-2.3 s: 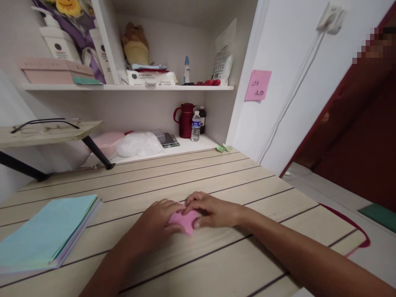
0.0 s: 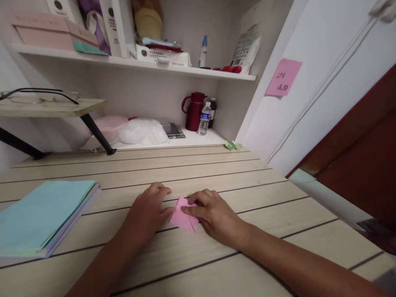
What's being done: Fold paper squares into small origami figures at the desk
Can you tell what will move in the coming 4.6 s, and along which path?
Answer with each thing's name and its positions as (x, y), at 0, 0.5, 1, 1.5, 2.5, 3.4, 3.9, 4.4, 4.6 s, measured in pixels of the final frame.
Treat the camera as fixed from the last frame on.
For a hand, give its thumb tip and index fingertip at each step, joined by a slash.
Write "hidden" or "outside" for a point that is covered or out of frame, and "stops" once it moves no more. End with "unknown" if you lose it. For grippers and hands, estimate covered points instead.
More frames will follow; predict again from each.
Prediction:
pink origami paper: (184, 215) (184, 215) (185, 216) (188, 215) (217, 279) (185, 222) (188, 216) (190, 209) (185, 208)
left hand: (168, 205)/(172, 194) (144, 240)/(175, 219) (162, 221)/(174, 220) (172, 209)/(187, 201) (165, 200)/(175, 201) (183, 205)/(179, 214) (186, 237)/(186, 213) (179, 219)/(188, 215) (177, 218)/(181, 218)
right hand: (195, 214)/(181, 211) (198, 218)/(181, 211) (194, 212)/(180, 204) (192, 220)/(185, 208) (209, 251)/(219, 252) (189, 210)/(193, 211) (193, 209)/(194, 194) (194, 225)/(192, 212) (190, 211)/(196, 212)

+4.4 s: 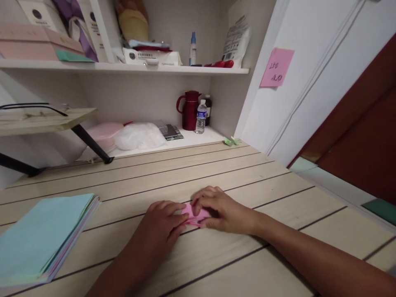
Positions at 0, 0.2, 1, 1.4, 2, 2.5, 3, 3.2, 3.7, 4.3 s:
pink origami paper: (195, 214) (190, 214) (186, 215) (190, 209) (187, 206) (188, 195) (186, 194) (188, 203) (189, 208) (189, 207)
left hand: (184, 226)/(193, 220) (182, 225)/(187, 224) (177, 221)/(177, 225) (175, 215)/(184, 215) (176, 210)/(181, 213) (179, 203)/(181, 201) (179, 199)/(181, 203) (179, 213)/(183, 212) (179, 217)/(183, 216) (181, 208)/(179, 215)
right hand: (200, 231)/(196, 217) (195, 216)/(201, 217) (197, 219)/(200, 217) (191, 230)/(185, 205) (192, 204)/(197, 209) (194, 194)/(201, 201) (194, 195)/(195, 197) (197, 204)/(196, 205) (197, 211)/(195, 211) (196, 203)/(200, 204)

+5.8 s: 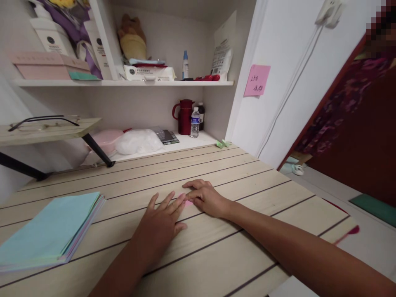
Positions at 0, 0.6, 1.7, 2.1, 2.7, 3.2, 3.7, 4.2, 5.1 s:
pink origami paper: (186, 202) (182, 201) (181, 202) (179, 200) (180, 208) (169, 203) (172, 194) (175, 199) (174, 202)
left hand: (179, 225)/(187, 205) (171, 232)/(177, 209) (175, 210)/(175, 207) (180, 205)/(179, 198) (176, 204)/(176, 190) (172, 198)/(171, 202) (175, 198)/(176, 197) (171, 196)/(173, 202) (171, 195)/(176, 200)
right hand: (191, 199)/(182, 202) (192, 199)/(180, 188) (190, 209)/(185, 192) (183, 201)/(187, 199) (174, 201)/(172, 203) (177, 207)/(175, 198) (176, 200)/(183, 201) (180, 194)/(181, 200) (177, 200)/(173, 188)

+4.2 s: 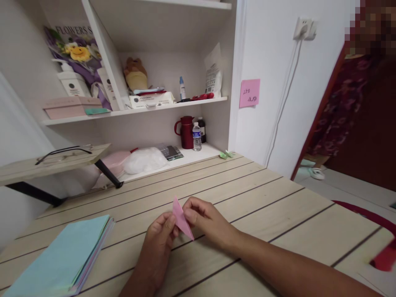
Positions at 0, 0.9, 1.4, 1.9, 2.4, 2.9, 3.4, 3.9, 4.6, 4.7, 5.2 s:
pink origami paper: (181, 219) (180, 222) (187, 220) (189, 216) (190, 205) (187, 212) (182, 219) (185, 216) (178, 216) (180, 219) (186, 226)
left hand: (177, 216)/(179, 222) (177, 214)/(182, 220) (182, 217)/(184, 223) (174, 210)/(177, 202) (178, 213)/(176, 220) (188, 221)/(189, 212) (185, 220)/(188, 218) (184, 223)/(188, 216) (181, 217)/(181, 223) (182, 218)/(182, 224) (186, 226)/(188, 233)
right hand: (184, 213)/(187, 220) (182, 220)/(178, 207) (191, 221)/(182, 206) (191, 209)/(193, 209) (193, 199)/(198, 199) (194, 210)/(192, 210) (192, 216)/(183, 216) (189, 211)/(182, 216) (185, 210)/(181, 204) (184, 212)/(181, 208) (185, 218)/(189, 222)

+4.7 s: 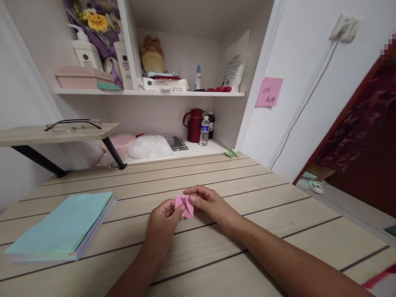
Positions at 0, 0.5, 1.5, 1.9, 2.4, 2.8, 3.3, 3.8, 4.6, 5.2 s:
pink origami paper: (184, 205) (188, 213) (191, 221) (191, 221) (189, 218) (190, 219) (192, 218) (190, 218) (193, 218) (189, 217)
left hand: (187, 205)/(186, 210) (188, 213)/(189, 220) (184, 219)/(193, 218) (184, 227)/(191, 217) (185, 220)/(188, 219) (183, 215)/(183, 221) (182, 215)/(177, 220) (177, 213)/(184, 208) (174, 223)/(191, 219) (180, 219)/(181, 201)
right hand: (190, 198)/(186, 195) (189, 205)/(192, 209) (194, 214)/(186, 216) (198, 233)/(191, 221) (197, 219)/(195, 219) (197, 213)/(198, 214) (198, 214)/(191, 204) (198, 217)/(188, 209) (207, 219)/(200, 218) (197, 218)/(196, 213)

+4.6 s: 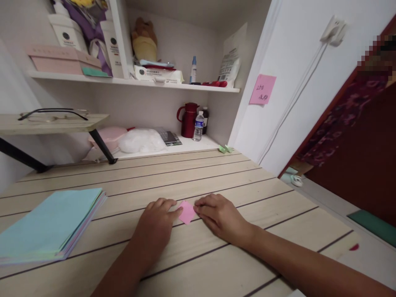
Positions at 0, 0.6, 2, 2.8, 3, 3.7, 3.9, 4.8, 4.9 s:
pink origami paper: (187, 212) (183, 211) (183, 206) (182, 204) (182, 205) (180, 200) (183, 200) (189, 201) (181, 195)
left hand: (168, 218)/(185, 213) (174, 213)/(174, 196) (182, 207)/(183, 211) (181, 203)/(180, 210) (181, 203)/(180, 208) (179, 197)/(177, 201) (178, 196)/(177, 202) (183, 203)/(182, 205) (176, 197)/(174, 198)
right hand: (200, 213)/(193, 212) (190, 212)/(190, 208) (187, 208)/(188, 195) (187, 199)/(189, 203) (188, 199)/(189, 204) (184, 201)/(190, 202) (183, 202)/(189, 202) (189, 206)/(190, 200) (190, 200)/(192, 182)

